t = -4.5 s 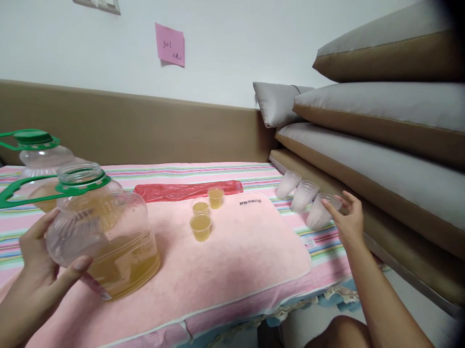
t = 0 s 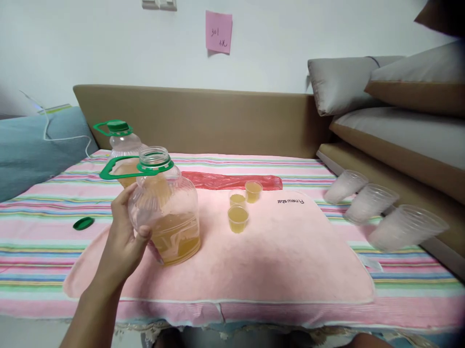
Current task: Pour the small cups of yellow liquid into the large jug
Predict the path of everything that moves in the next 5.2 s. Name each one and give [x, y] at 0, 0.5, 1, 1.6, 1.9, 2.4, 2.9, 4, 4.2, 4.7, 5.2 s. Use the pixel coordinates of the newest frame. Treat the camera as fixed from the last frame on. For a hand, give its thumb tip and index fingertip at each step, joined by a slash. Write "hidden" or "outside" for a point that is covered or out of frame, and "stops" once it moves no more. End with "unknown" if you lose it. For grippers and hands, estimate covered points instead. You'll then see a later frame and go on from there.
small clear plastic cup: [238, 219] [238, 219] [238, 219] [236, 219] [234, 219] [234, 222] [213, 177] [141, 159] [140, 159] [140, 158] [134, 153]
left hand: [150, 228]/[134, 184] [153, 226]/[134, 184] [150, 229]/[134, 184] [128, 229]/[128, 184] [107, 201]/[104, 208] [154, 234]/[126, 192] [164, 229]/[135, 192] stops

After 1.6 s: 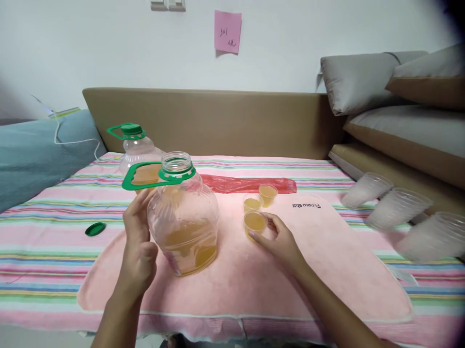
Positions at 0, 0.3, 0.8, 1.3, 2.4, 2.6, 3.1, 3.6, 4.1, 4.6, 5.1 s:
small clear plastic cup: [255, 225] [254, 226] [256, 230] [246, 185] [174, 166] [172, 167] [172, 165] [166, 160] [161, 155] [154, 154] [158, 150]
left hand: [152, 241]/[146, 191] [126, 210]/[122, 217] [176, 246]/[145, 199] [184, 239]/[153, 198] [185, 242]/[154, 201] [185, 243]/[153, 201] [185, 242]/[153, 200] [185, 242]/[154, 201] stops
right hand: [250, 230]/[258, 215] [248, 230]/[256, 213] [253, 228]/[263, 212] [254, 175]/[256, 161] [186, 160]/[198, 142] [185, 162]/[196, 142] [184, 165]/[195, 140] [184, 166]/[189, 140] [182, 169]/[184, 142] [183, 172]/[178, 145] [188, 172]/[180, 136]

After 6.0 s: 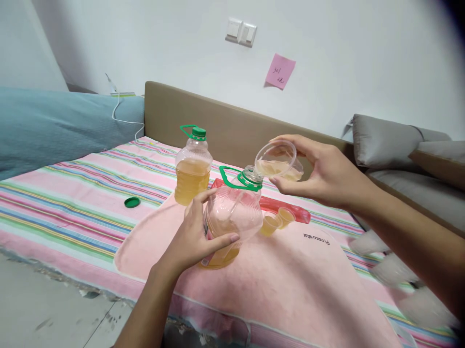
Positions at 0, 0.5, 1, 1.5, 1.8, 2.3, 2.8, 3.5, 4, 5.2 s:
small clear plastic cup: [279, 161] [280, 162] [280, 158] [274, 155] [265, 155] [257, 166] [264, 155] [317, 210] [328, 225] [304, 219]
right hand: [272, 182]/[267, 155] [273, 182]/[267, 156] [268, 181]/[261, 153] [268, 178]/[254, 148] [265, 177]/[247, 157] [243, 175]/[242, 177] [256, 180]/[247, 163] [314, 204]/[315, 195] [334, 224]/[326, 215] [311, 235]/[318, 223]

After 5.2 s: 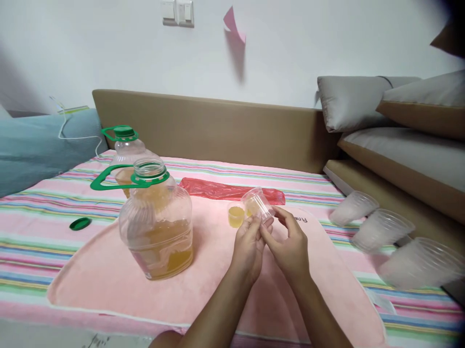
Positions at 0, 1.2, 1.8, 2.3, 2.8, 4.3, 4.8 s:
small clear plastic cup: [258, 208] [233, 205] [236, 206] [238, 205] [255, 199] [393, 182] [376, 189]
left hand: [261, 212]/[264, 212] [243, 199]/[255, 197] [242, 200]/[254, 198] [240, 200]/[253, 198] [260, 200]/[262, 203] [294, 254]/[280, 267] [291, 249]/[277, 263]
right hand: [265, 224]/[273, 209] [257, 210]/[260, 193] [255, 211]/[254, 196] [254, 212]/[253, 198] [291, 206]/[303, 197] [385, 179]/[425, 170] unknown

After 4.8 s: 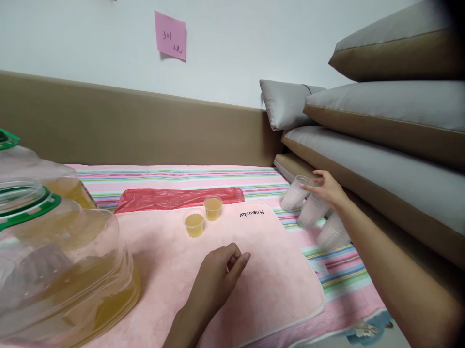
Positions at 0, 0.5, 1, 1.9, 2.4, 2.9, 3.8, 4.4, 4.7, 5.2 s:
large open clear jug with green handle: [60, 271] [60, 271] [60, 271] [60, 271] [60, 271] [60, 271] [45, 297] stops
small clear plastic cup: [306, 183] [297, 189] hidden hidden hidden hidden hidden hidden hidden hidden
small clear plastic cup: [213, 208] [213, 208] [210, 212] [210, 211] [213, 201] [145, 200] outside outside outside outside
left hand: [249, 253]/[237, 272] [249, 256]/[239, 273] [257, 274]/[235, 297] [259, 281]/[238, 298] [254, 308]/[223, 330] unknown

